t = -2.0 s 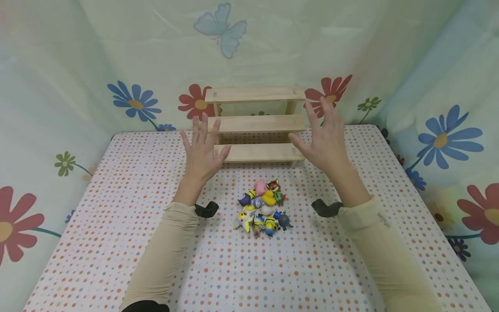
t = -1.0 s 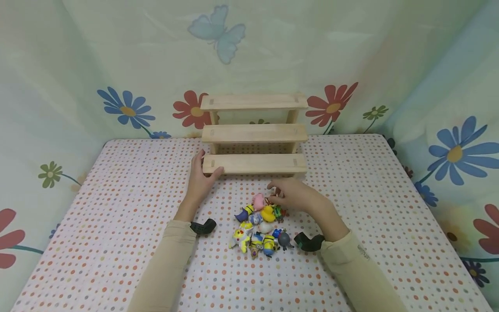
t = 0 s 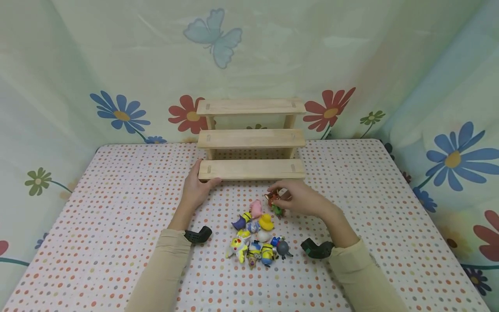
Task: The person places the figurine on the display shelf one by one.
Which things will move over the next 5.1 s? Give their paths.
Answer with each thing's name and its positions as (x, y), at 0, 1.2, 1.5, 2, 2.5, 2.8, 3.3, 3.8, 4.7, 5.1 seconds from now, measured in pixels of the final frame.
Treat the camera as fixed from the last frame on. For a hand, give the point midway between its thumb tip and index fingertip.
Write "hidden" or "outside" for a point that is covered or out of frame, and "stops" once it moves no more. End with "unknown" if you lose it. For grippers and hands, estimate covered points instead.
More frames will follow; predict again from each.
brown fox figurine in green shirt: (274, 202) (296, 157) stops
pink pig figurine: (257, 208) (257, 208) (257, 208) (257, 208) (257, 208) (257, 208) (256, 208) (259, 212) (266, 187) (278, 166)
right hand: (281, 197) (311, 150) (310, 150) (313, 147) (291, 166) (263, 197) (261, 209) (266, 211) (277, 190) (291, 168)

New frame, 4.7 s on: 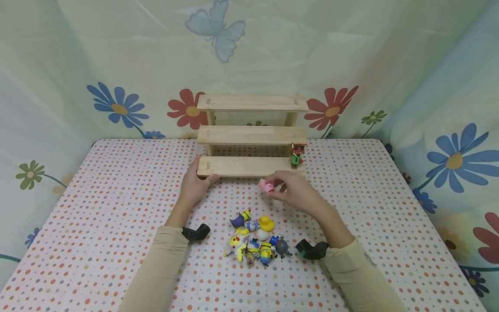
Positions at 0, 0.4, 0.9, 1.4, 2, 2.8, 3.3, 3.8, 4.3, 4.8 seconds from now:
pink pig figurine: (267, 185) (279, 164) (308, 132) (299, 131) stops
purple and yellow minion figurine: (240, 219) (240, 219) (240, 219) (240, 219) (240, 219) (240, 219) (240, 218) (238, 220) (245, 201) (262, 179)
right hand: (277, 189) (292, 167) (319, 137) (311, 133) (311, 134) (263, 187) (252, 214) (250, 219) (256, 201) (271, 179)

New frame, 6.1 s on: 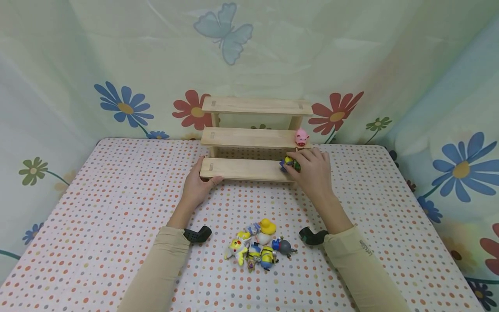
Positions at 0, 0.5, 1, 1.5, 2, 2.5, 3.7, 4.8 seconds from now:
yellow duck figurine: (267, 227) (267, 227) (267, 227) (267, 227) (267, 227) (267, 227) (267, 227) (270, 204)
right hand: (297, 160) (297, 160) (297, 161) (298, 162) (297, 163) (297, 163) (270, 216) (280, 207)

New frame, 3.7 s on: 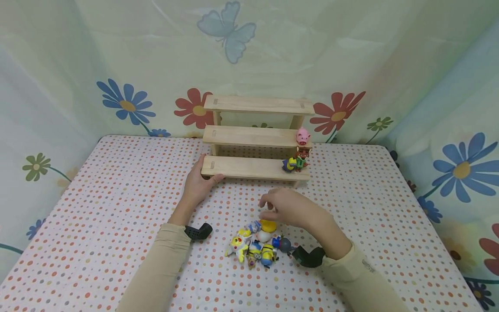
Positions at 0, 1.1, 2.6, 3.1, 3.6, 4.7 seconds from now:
yellow duck figurine: (268, 224) (270, 202) (269, 177) (272, 172) stops
right hand: (271, 214) (280, 206) (280, 181) (282, 176) (284, 172) (285, 170)

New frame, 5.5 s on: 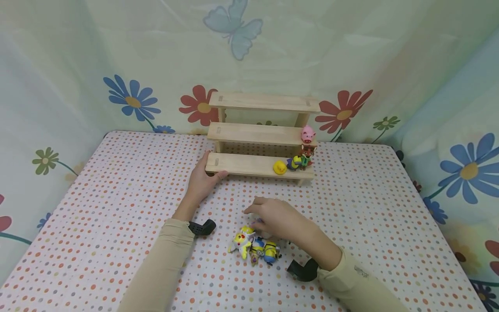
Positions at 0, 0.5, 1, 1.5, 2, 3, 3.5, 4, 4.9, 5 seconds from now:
small light blue figurine: (258, 223) (256, 224) (260, 212) (268, 183) (276, 174) (272, 165) (271, 165) stops
right hand: (258, 221) (264, 226) (268, 213) (276, 185) (282, 175) (280, 165) (279, 165) (279, 165) (280, 164) (283, 163)

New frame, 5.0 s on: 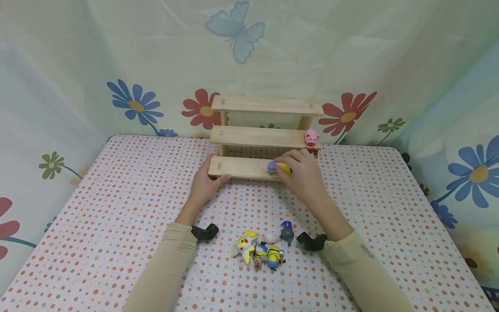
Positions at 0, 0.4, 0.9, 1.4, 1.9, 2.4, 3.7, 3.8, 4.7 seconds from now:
small white figurine: (271, 237) (271, 237) (271, 237) (269, 235) (268, 234) (267, 218) (274, 181) (275, 178) (325, 104)
right hand: (286, 165) (293, 177) (287, 220) (276, 237) (276, 239) (275, 221) (280, 180) (283, 179) (336, 98)

